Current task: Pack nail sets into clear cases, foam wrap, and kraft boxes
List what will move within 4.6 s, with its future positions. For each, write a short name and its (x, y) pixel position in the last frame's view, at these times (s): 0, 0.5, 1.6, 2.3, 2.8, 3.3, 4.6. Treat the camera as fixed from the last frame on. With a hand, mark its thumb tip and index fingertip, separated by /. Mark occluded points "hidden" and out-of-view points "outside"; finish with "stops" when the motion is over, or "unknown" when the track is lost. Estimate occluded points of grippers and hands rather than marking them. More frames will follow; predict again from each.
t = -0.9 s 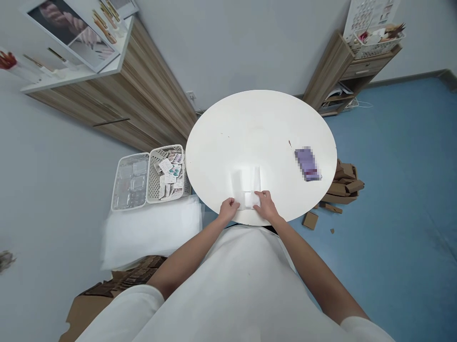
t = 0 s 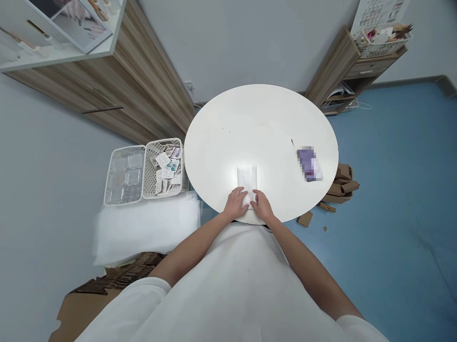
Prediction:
white foam-wrapped nail case: (247, 188) (248, 189) (248, 189) (248, 189) (240, 185) (205, 168) (199, 164)
left hand: (248, 206)/(249, 193) (247, 206)/(250, 192) (240, 196)/(240, 188) (244, 199)/(239, 191) (238, 197)/(232, 189) (203, 181)/(199, 173) (209, 192)/(202, 183)
right hand: (253, 203)/(253, 192) (254, 211)/(248, 194) (255, 193)/(259, 185) (254, 203)/(255, 190) (244, 198)/(244, 186) (207, 179)/(210, 169) (224, 187)/(226, 177)

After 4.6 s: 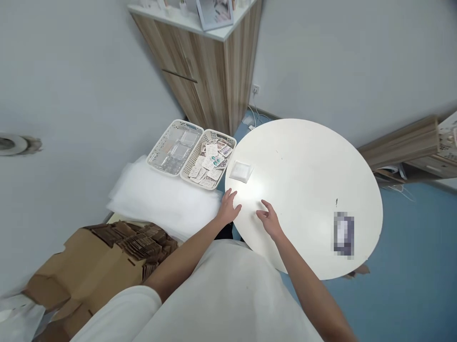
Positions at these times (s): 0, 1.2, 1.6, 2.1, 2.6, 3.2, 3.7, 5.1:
brown kraft mailer box: (82, 280) (82, 280) (96, 286) (74, 296) (70, 297) (73, 304) (102, 287) (333, 282)
left hand: (240, 205)/(237, 192) (143, 286)/(139, 268) (121, 317)/(110, 299) (111, 317)/(114, 302) (81, 328)/(98, 320) outside/(85, 341) (90, 324)/(70, 314) (275, 254)/(264, 234)
right hand: (258, 211)/(261, 200) (178, 251)/(180, 239) (140, 260)/(133, 248) (111, 273)/(102, 265) (115, 304)/(135, 289) (121, 264)/(113, 253) (133, 273)/(121, 259) (364, 294)/(353, 272)

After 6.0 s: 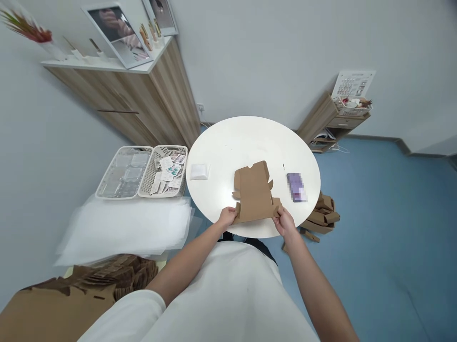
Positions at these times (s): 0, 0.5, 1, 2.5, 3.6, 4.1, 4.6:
brown kraft mailer box: (254, 194) (256, 193) (257, 188) (251, 193) (245, 202) (247, 201) (252, 195)
left hand: (240, 212)/(237, 213) (228, 199)/(227, 198) (252, 217)/(246, 199) (243, 216)/(245, 195) (229, 211)/(228, 209) (228, 211)/(229, 206) (248, 218)/(241, 192)
right hand: (276, 207)/(277, 204) (282, 204)/(282, 200) (277, 189)/(281, 182) (256, 218)/(256, 195) (246, 230)/(250, 203) (254, 227)/(252, 201) (262, 218)/(261, 194)

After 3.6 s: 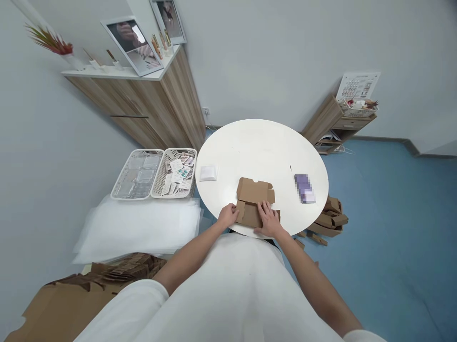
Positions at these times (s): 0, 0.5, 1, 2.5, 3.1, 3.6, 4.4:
brown kraft mailer box: (253, 202) (255, 202) (260, 195) (268, 197) (267, 187) (268, 183) (268, 183)
left hand: (238, 211)/(237, 209) (237, 211)/(237, 207) (257, 218)/(249, 192) (266, 221)/(249, 197) (256, 205)/(253, 201) (258, 207)/(249, 199) (212, 192)/(207, 185)
right hand: (255, 230)/(259, 203) (263, 227)/(261, 201) (271, 219)/(269, 195) (281, 210)/(282, 206) (286, 201)/(282, 202) (286, 204)/(282, 202) (232, 204)/(232, 201)

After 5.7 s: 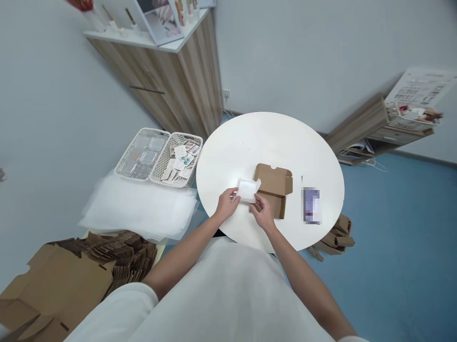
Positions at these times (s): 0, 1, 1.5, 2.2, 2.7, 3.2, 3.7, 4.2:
white foam-wrapped nail case: (248, 190) (270, 205) (271, 206) (275, 204) (275, 204) (275, 204) hidden hidden
brown kraft mailer box: (272, 191) (272, 191) (272, 191) (272, 191) (272, 190) (273, 194) (273, 201) (268, 206)
left hand: (239, 197)/(238, 189) (263, 216)/(263, 210) (263, 213)/(262, 205) (253, 181)/(251, 184) (257, 172)/(257, 176) (248, 174)/(259, 178) (261, 200)/(259, 197) (257, 217)/(257, 205)
right hand: (252, 206)/(254, 195) (269, 219)/(269, 209) (269, 220)/(270, 209) (306, 192)/(298, 192) (306, 177)/(288, 181) (309, 184)/(291, 184) (296, 206)/(286, 201) (280, 224)/(280, 211)

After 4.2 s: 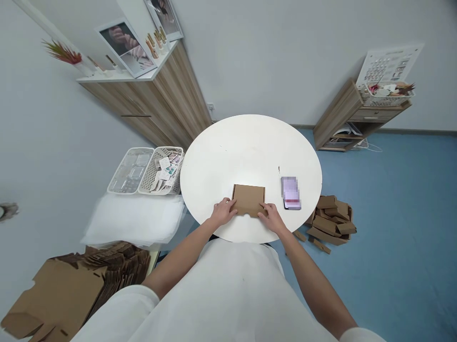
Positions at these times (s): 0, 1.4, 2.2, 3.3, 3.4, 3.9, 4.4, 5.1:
brown kraft mailer box: (248, 199) (247, 200) (247, 202) (240, 213) (237, 217) (235, 220) (263, 242) (357, 244)
left hand: (237, 211)/(237, 200) (235, 200)/(234, 190) (232, 197)/(232, 193) (227, 222)/(227, 209) (227, 225)/(224, 209) (227, 226)/(225, 211) (252, 244)/(250, 226) (350, 237)/(335, 229)
right hand: (260, 214)/(260, 203) (265, 196)/(263, 193) (264, 201)/(264, 197) (252, 227)/(257, 216) (247, 233)/(254, 220) (243, 231)/(253, 219) (274, 253)/(286, 245) (374, 260)/(378, 259)

